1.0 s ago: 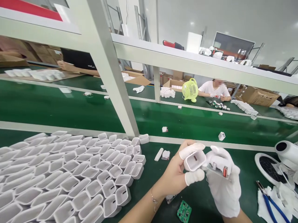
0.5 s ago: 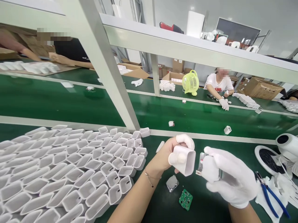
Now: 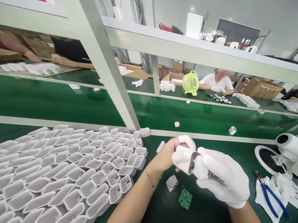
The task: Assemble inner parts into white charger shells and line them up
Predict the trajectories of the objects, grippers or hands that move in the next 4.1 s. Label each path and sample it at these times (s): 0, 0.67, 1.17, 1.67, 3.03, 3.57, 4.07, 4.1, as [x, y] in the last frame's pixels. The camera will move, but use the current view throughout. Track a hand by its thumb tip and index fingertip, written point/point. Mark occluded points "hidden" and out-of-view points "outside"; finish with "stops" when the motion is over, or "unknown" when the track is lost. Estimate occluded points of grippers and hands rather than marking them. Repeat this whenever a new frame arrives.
white charger shell: [185, 159] [190, 157] [190, 161] [188, 154] [191, 152] [188, 136] [184, 131] [185, 132]
charger circuit module with white pad: [199, 166] [198, 161] [195, 162] [189, 155] [192, 152] hidden hidden hidden
charger circuit module with white pad: [177, 125] [177, 125] [177, 125] [177, 125] [177, 125] [190, 140] [196, 147] [196, 147]
left hand: [193, 157]/[190, 154] [194, 150]/[194, 152] [199, 147]/[197, 158] unknown
right hand: [197, 181]/[198, 176] [197, 183]/[196, 149] [183, 170]/[184, 141] [194, 154]/[188, 135] [202, 147]/[196, 127] [212, 127]/[213, 125] unknown

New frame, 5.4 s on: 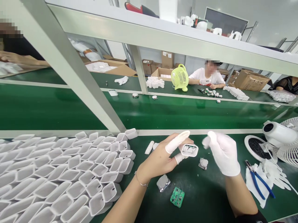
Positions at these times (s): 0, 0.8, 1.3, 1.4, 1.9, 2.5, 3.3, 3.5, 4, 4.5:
white charger shell: [189, 150] [195, 122] [223, 123] [233, 123] stops
white charger shell: hidden hidden hidden hidden hidden hidden hidden [139, 160] [177, 146] [167, 157]
charger circuit module with white pad: [206, 142] [206, 142] [206, 142] [206, 142] [206, 142] [206, 142] [183, 157] [182, 157] hidden [159, 160]
left hand: [185, 154]/[192, 133] [166, 145]/[170, 124] [187, 141]/[186, 131] [190, 142]/[189, 137] [211, 186]/[203, 190] [179, 200]/[176, 208] [123, 174]/[129, 169] [140, 158]/[144, 149] [178, 156]/[180, 130] [167, 161]/[178, 145]
right hand: [208, 137]/[202, 143] [196, 120]/[197, 117] [192, 112]/[199, 108] [187, 112]/[194, 106] [192, 133]/[190, 124] [192, 138]/[196, 137] [183, 152]/[188, 147] [183, 148]/[185, 147] [204, 145]/[205, 129] [184, 173]/[181, 155]

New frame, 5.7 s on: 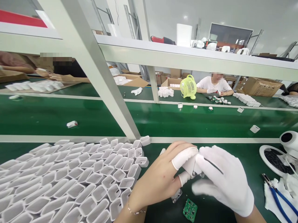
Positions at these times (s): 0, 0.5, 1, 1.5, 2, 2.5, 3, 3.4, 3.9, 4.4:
white charger shell: [190, 164] [199, 166] [200, 166] [199, 144] [206, 134] [232, 137] stops
white charger shell: [145, 141] [145, 141] [145, 141] [145, 141] [145, 141] [145, 141] [145, 141] [149, 139] [153, 136] [208, 155]
charger circuit module with white pad: [198, 166] [205, 166] [207, 161] hidden hidden hidden hidden hidden hidden hidden
charger circuit module with white pad: [169, 154] [169, 154] [169, 154] [169, 154] [169, 154] [169, 154] [169, 154] [179, 144] [203, 132] [215, 152]
left hand: [190, 167]/[199, 154] [202, 174]/[206, 156] [201, 170]/[206, 158] [184, 135]/[185, 126] [179, 124]/[185, 123] [181, 134]/[183, 124] [167, 159]/[169, 158] [175, 146]/[176, 129] [153, 139]/[152, 136] [216, 168]/[212, 149]
right hand: [193, 185]/[195, 161] [202, 165]/[192, 142] [197, 159]/[194, 144] [244, 131]/[228, 120] [263, 139]/[248, 125] [247, 151]/[238, 132] [197, 154]/[191, 138] [188, 142]/[181, 138] [215, 133]/[211, 125] [241, 153]/[227, 142]

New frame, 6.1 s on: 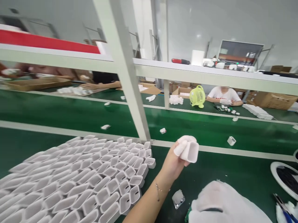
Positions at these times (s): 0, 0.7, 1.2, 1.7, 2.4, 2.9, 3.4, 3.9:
white charger shell: [190, 151] [191, 162] [186, 161] [168, 145] [198, 162] [200, 166] [199, 170] [201, 180]
charger circuit module with white pad: hidden hidden hidden hidden [209, 168] [210, 169] [206, 170] [210, 181]
left hand: [189, 141]/[195, 144] [194, 147]/[200, 150] [191, 145]/[199, 149] [165, 137]/[172, 133] [196, 151]/[202, 153] [197, 153]/[202, 156] [200, 151]/[205, 158] [209, 158]/[212, 170]

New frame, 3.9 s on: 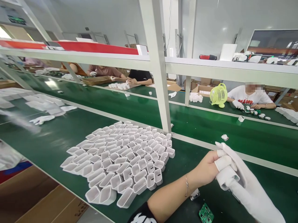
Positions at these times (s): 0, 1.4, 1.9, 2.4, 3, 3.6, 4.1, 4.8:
white charger shell: [227, 177] [231, 148] [231, 149] [212, 124] [196, 118] [203, 123] [211, 151] [211, 151]
charger circuit module with white pad: [230, 181] [215, 153] [217, 153] hidden hidden hidden hidden hidden
charger circuit module with white pad: [225, 138] [225, 138] [225, 138] [254, 144] [213, 164] stops
charger circuit module with white pad: [140, 117] [140, 117] [140, 117] [140, 117] [140, 117] [217, 137] [252, 166] [235, 198]
right hand: [224, 174]/[223, 145] [219, 157]/[212, 145] [228, 155]/[237, 142] [252, 144]/[256, 143] [208, 146]/[209, 151] [213, 139]/[213, 134] [235, 156]/[239, 146] [224, 168]/[225, 161]

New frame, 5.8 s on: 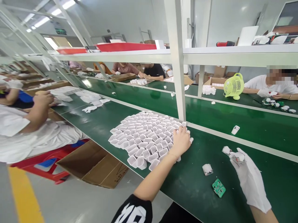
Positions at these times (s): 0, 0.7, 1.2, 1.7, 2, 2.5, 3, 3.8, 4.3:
white charger shell: hidden [210, 145] [221, 158] [217, 159] [218, 160] [218, 161] [219, 162] [222, 161] [227, 167]
charger circuit module with white pad: [239, 157] [247, 152] [249, 122] [229, 129] [228, 140] [227, 141] [228, 139] [233, 139] [240, 140]
left hand: [190, 138]/[189, 136] [212, 146]/[210, 144] [218, 163]/[225, 152] [217, 159]/[223, 152] [218, 160]/[223, 151] [217, 160]/[224, 151] [218, 161]/[225, 152] [221, 162]/[225, 152] [228, 178]/[231, 159]
right hand: [246, 158]/[239, 150] [242, 156]/[233, 150] [235, 162]/[235, 152] [232, 165]/[234, 156] [225, 174]/[231, 161] [223, 172]/[229, 158] [224, 170]/[229, 156] [224, 170]/[229, 152] [223, 167]/[222, 152]

